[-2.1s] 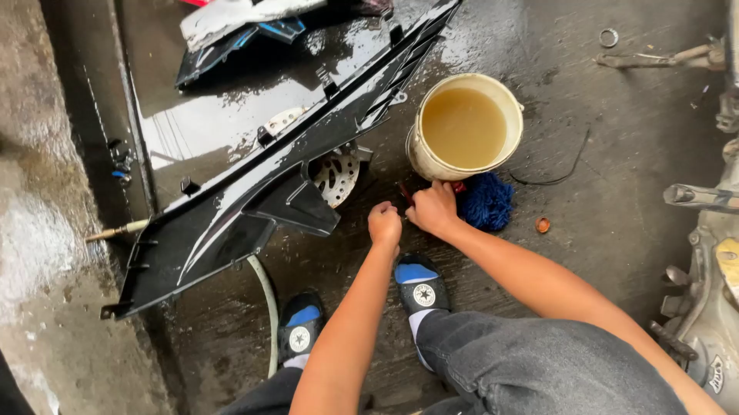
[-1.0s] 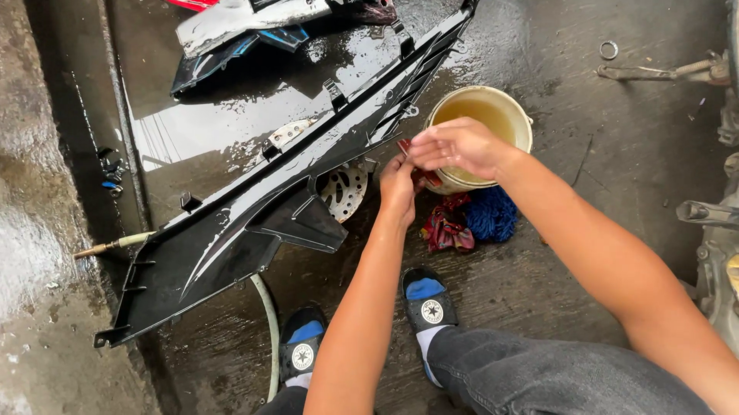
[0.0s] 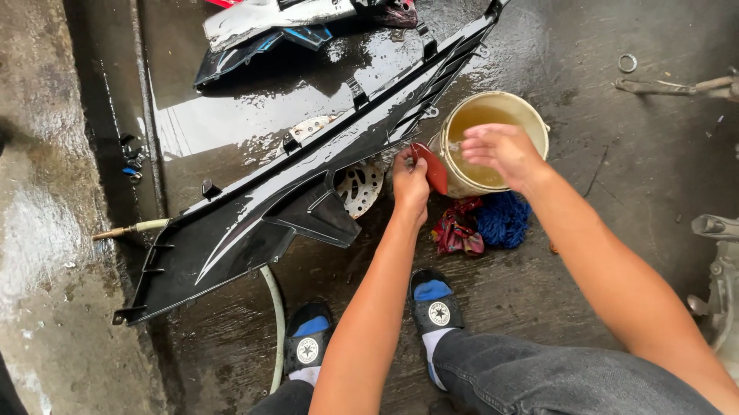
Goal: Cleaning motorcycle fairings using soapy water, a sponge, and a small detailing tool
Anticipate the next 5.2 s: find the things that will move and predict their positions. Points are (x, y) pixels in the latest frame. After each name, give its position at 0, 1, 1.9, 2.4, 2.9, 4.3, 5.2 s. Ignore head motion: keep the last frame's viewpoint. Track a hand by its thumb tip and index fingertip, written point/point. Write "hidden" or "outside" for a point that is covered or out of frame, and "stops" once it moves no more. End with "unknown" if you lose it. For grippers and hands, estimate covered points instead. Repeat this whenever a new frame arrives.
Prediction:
long black motorcycle fairing: (311, 179) (334, 138) (338, 128) (335, 78) (332, 91) (335, 82) (337, 78)
small reddish sandpaper piece: (432, 168) (430, 155) (358, 194) (345, 167) (342, 168) (346, 147) (353, 140)
left hand: (419, 158)/(413, 150) (324, 168)/(319, 146) (328, 190)/(287, 137) (333, 175)/(299, 113) (337, 228)/(311, 163) (331, 222)/(309, 155) (331, 220)/(310, 151)
right hand: (480, 132)/(469, 131) (428, 168)/(418, 145) (384, 196)/(358, 191) (369, 175)/(337, 165) (364, 180)/(335, 168) (376, 159)/(337, 147) (369, 156)/(346, 136)

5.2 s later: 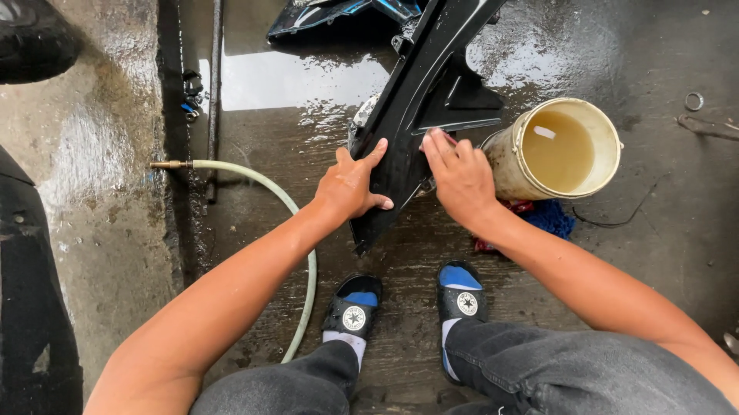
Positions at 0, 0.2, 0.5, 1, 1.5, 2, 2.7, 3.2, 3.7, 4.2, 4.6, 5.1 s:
small reddish sandpaper piece: (430, 138) (422, 171) (430, 141) (425, 162) (417, 171) (408, 189) (402, 142) (404, 164) (415, 178) (418, 175) (411, 173) (411, 176)
left hand: (390, 210)/(382, 142) (390, 209)/(382, 143) (390, 208)/(381, 141) (389, 206)/(380, 140) (382, 199)/(382, 141) (378, 195)/(387, 142) (377, 195)/(387, 141) (371, 192)/(388, 142) stops
right hand: (440, 156)/(424, 134) (431, 186)/(419, 165) (430, 156)/(425, 135) (425, 179)/(422, 161) (431, 190)/(414, 169) (424, 206)/(396, 191) (423, 151)/(400, 138) (425, 179)/(396, 171) (431, 194)/(404, 181) (435, 196)/(407, 175) stops

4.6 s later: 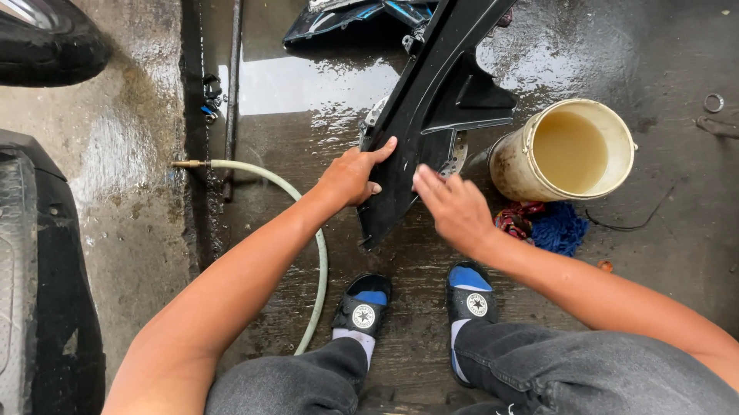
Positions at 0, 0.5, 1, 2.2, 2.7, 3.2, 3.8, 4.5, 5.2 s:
small reddish sandpaper piece: (420, 174) (420, 177) (423, 164) (430, 160) (430, 153) (419, 147) (409, 155) (411, 142) (416, 159)
right hand: (441, 195)/(415, 173) (438, 196)/(417, 172) (440, 187)/(422, 159) (433, 198)/(428, 158) (436, 185)/(426, 151) (431, 174)/(413, 146) (430, 174)/(405, 155) (434, 159)/(407, 140) (433, 180)/(410, 155)

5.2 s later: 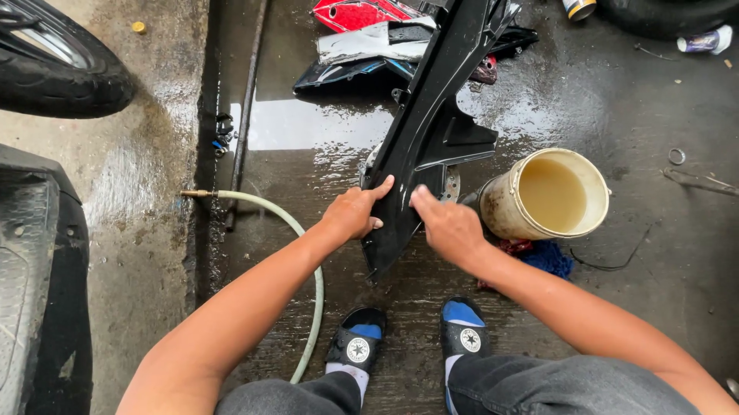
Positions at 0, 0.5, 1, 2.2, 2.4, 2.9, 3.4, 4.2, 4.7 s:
long black motorcycle fairing: (428, 115) (426, 115) (425, 111) (425, 111) (427, 110) (427, 112) (421, 105) (383, 113) (417, 110)
small reddish sandpaper piece: (417, 194) (429, 172) (430, 162) (420, 166) (415, 200) (420, 200) (448, 207) (429, 197) (435, 201)
left hand: (381, 226)/(391, 181) (379, 224)/(390, 179) (378, 221)/(388, 176) (379, 221)/(389, 177) (380, 223)/(389, 177) (381, 223)/(390, 178) (392, 221)/(393, 175) (409, 211)/(389, 169) (412, 244)/(384, 175)
right hand: (432, 213)/(411, 190) (434, 194)/(426, 171) (434, 184)/(428, 158) (438, 186)/(416, 166) (436, 216)/(409, 201) (443, 212)/(417, 199) (463, 212)/(443, 203) (441, 210)/(423, 206) (442, 221)/(425, 204)

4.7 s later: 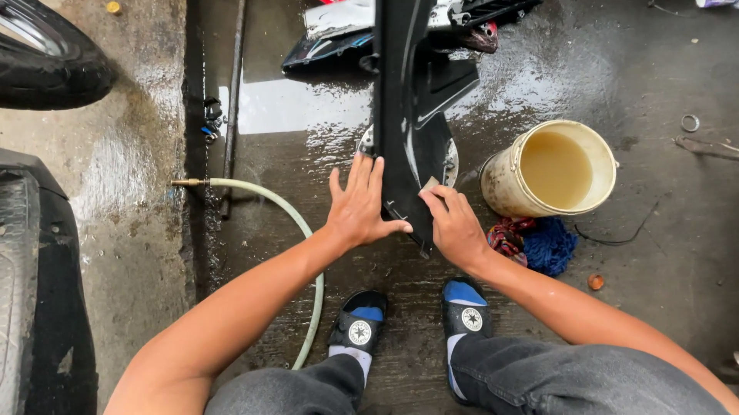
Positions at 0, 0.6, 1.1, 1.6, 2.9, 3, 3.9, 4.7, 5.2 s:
long black motorcycle fairing: (411, 92) (460, 84) (469, 87) stops
small reddish sandpaper piece: (431, 187) (426, 185) (415, 205) (411, 191) (425, 187) (426, 186) (416, 175) (419, 170) (413, 184)
left hand: (408, 230)/(378, 161) (414, 229)/(395, 150) (411, 224)/(401, 150) stops
right hand: (438, 207)/(420, 190) (435, 203)/(420, 187) (431, 219)/(412, 212) (434, 202)/(410, 199) (444, 203)/(420, 191) (444, 203)/(419, 191) (434, 192)/(410, 184) (435, 192)/(413, 175) (429, 208)/(405, 193)

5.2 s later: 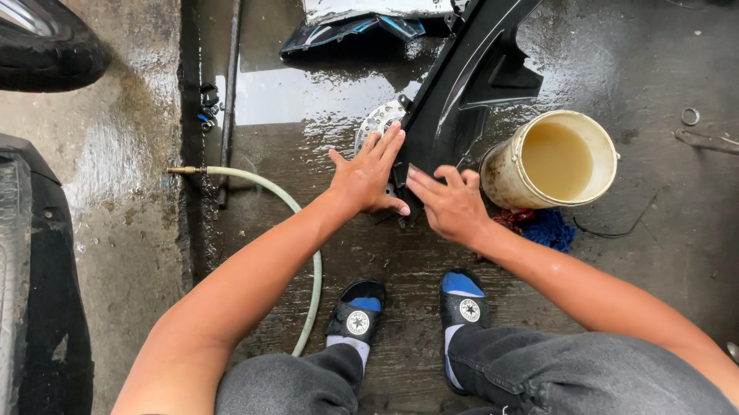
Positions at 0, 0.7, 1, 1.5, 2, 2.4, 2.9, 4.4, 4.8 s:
small reddish sandpaper piece: (413, 172) (430, 181) (424, 189) (421, 175) (422, 134) (419, 128) (422, 115) stops
right hand: (430, 195)/(406, 181) (445, 208)/(426, 183) (437, 217)/(417, 197) (437, 198)/(416, 178) (436, 159)/(418, 139) (430, 155)/(412, 134) (433, 141)/(415, 121) stops

